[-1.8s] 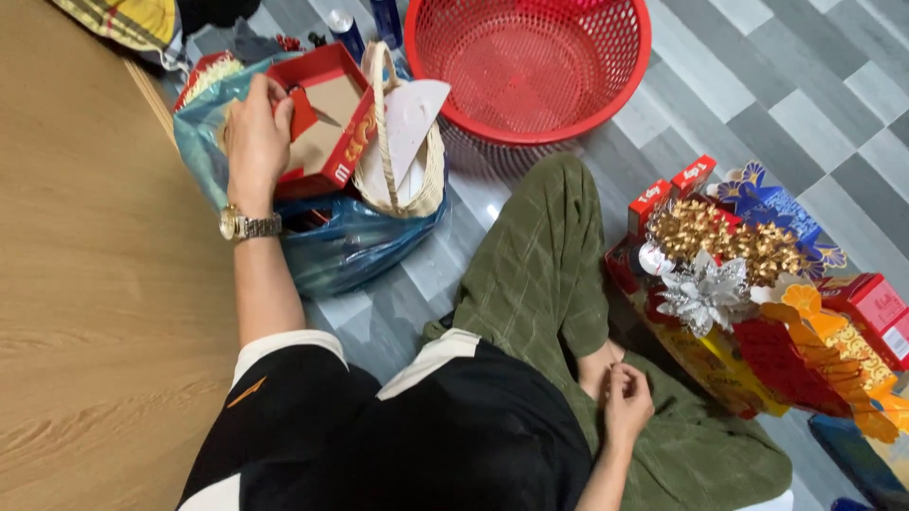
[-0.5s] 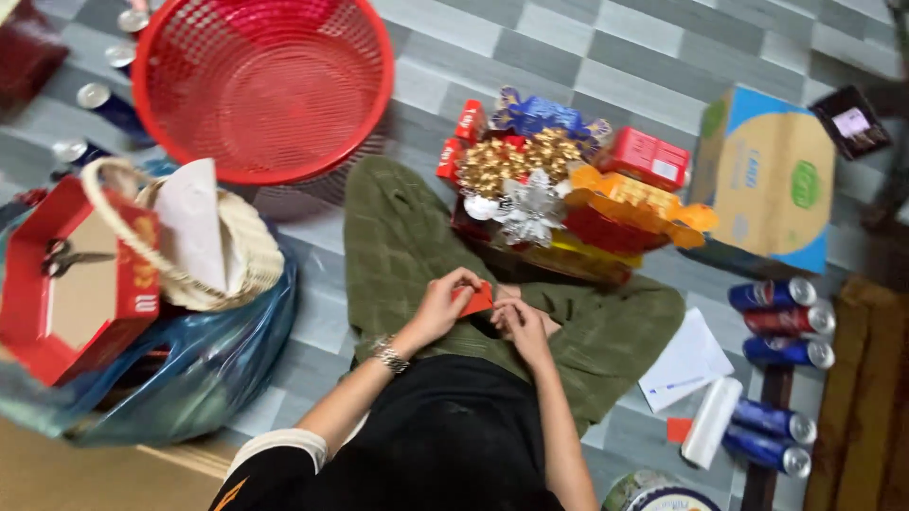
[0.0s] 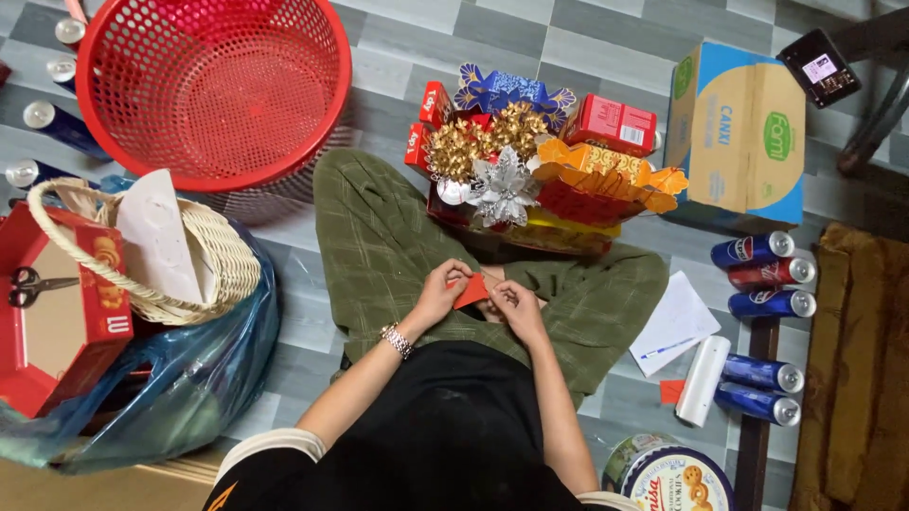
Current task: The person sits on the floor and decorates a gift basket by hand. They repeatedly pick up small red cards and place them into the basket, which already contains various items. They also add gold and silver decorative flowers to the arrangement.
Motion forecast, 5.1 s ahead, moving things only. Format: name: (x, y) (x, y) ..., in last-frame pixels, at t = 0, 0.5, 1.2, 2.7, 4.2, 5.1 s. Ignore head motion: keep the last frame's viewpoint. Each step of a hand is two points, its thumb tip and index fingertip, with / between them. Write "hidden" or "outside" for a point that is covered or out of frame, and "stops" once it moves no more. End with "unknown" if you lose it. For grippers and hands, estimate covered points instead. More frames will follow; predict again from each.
small red card with black calligraphy: (473, 291) (474, 294) (469, 305) (469, 315) (474, 315) (475, 327)
left hand: (466, 282)/(472, 274) (465, 284)/(470, 276) (469, 316)/(465, 309) (469, 322)/(472, 294) (472, 327)/(472, 318) (471, 325)/(471, 318)

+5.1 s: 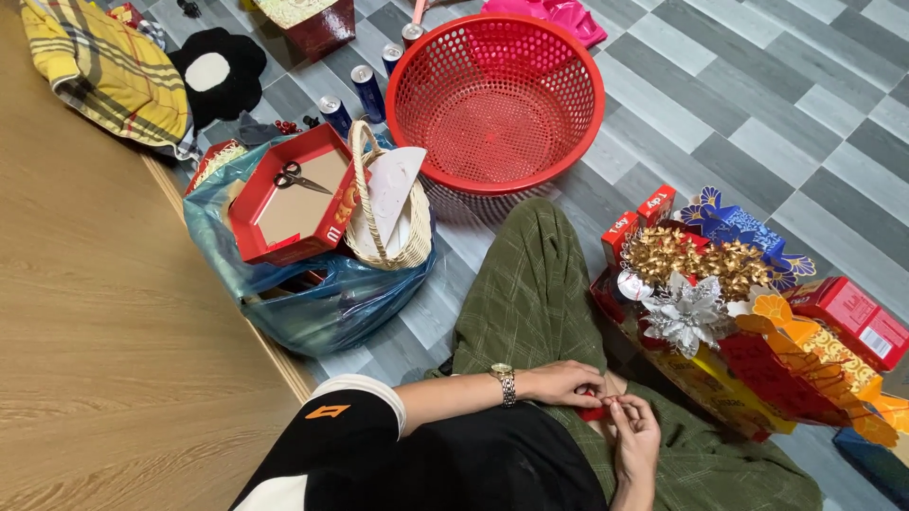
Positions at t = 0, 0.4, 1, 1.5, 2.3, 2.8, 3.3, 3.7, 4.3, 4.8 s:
small red card with black calligraphy: (592, 410) (591, 407) (594, 399) (592, 395) (549, 383) (552, 395) hidden hidden hidden hidden
left hand: (597, 405)/(597, 399) (591, 405)/(594, 399) (591, 406)/(593, 397) (601, 406)/(599, 397) (569, 375)/(567, 374) (573, 385)/(570, 380) (589, 386)/(591, 381) (623, 395)/(641, 395) (641, 406)/(654, 409) (665, 391)/(664, 393)
right hand: (616, 407)/(620, 399) (614, 406)/(622, 396) (621, 407)/(626, 398) (612, 405)/(618, 399) (582, 387)/(592, 378) (591, 391)/(603, 383) (599, 394)/(615, 385) (612, 397)/(642, 395) (619, 403)/(648, 401) (609, 399)/(627, 390)

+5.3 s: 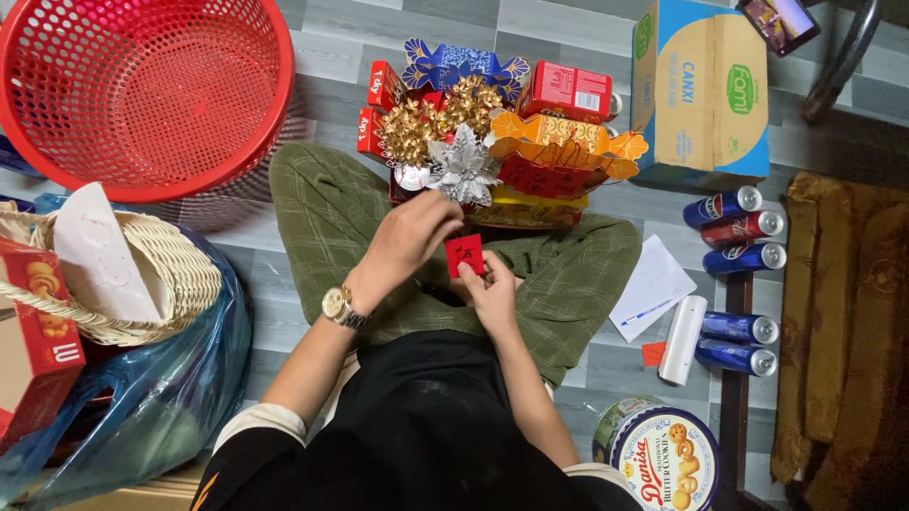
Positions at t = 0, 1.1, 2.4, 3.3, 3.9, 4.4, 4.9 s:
small red card with black calligraphy: (464, 255) (466, 197) (466, 192) (468, 199) (458, 205) (449, 204) (450, 197)
left hand: (458, 220)/(458, 216) (449, 153)/(447, 150) (446, 160)/(446, 156) (443, 166)/(443, 161) (450, 169)/(449, 163) (447, 167)/(448, 164) (351, 181)/(354, 186)
right hand: (457, 266)/(460, 261) (466, 211)/(468, 211) (468, 205)/(470, 208) (469, 213)/(471, 212) (466, 222)/(471, 215) (472, 230)/(474, 227) (501, 248)/(500, 247)

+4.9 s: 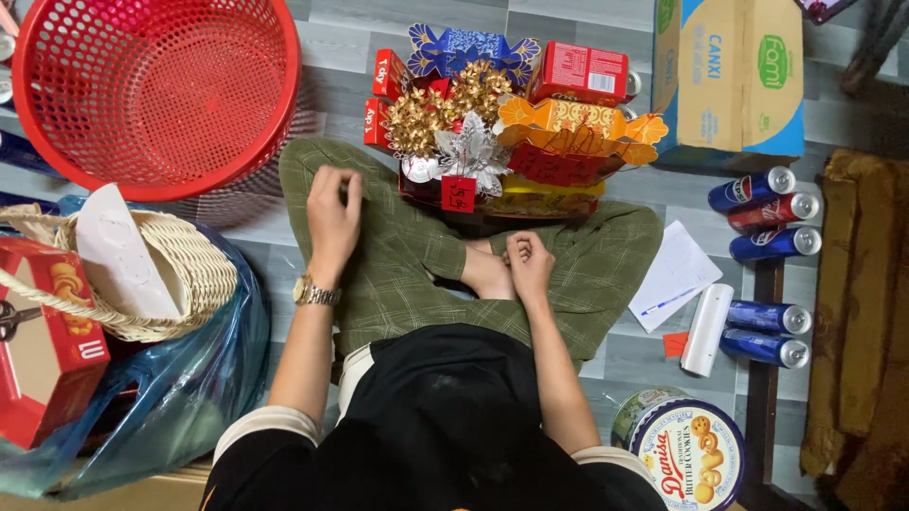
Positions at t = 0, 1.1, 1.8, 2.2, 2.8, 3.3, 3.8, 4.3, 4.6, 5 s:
left hand: (357, 177)/(359, 182) (378, 205)/(377, 210) (383, 208)/(382, 210) (384, 210)/(382, 212) (387, 212)/(386, 214) (391, 212)/(389, 215) stops

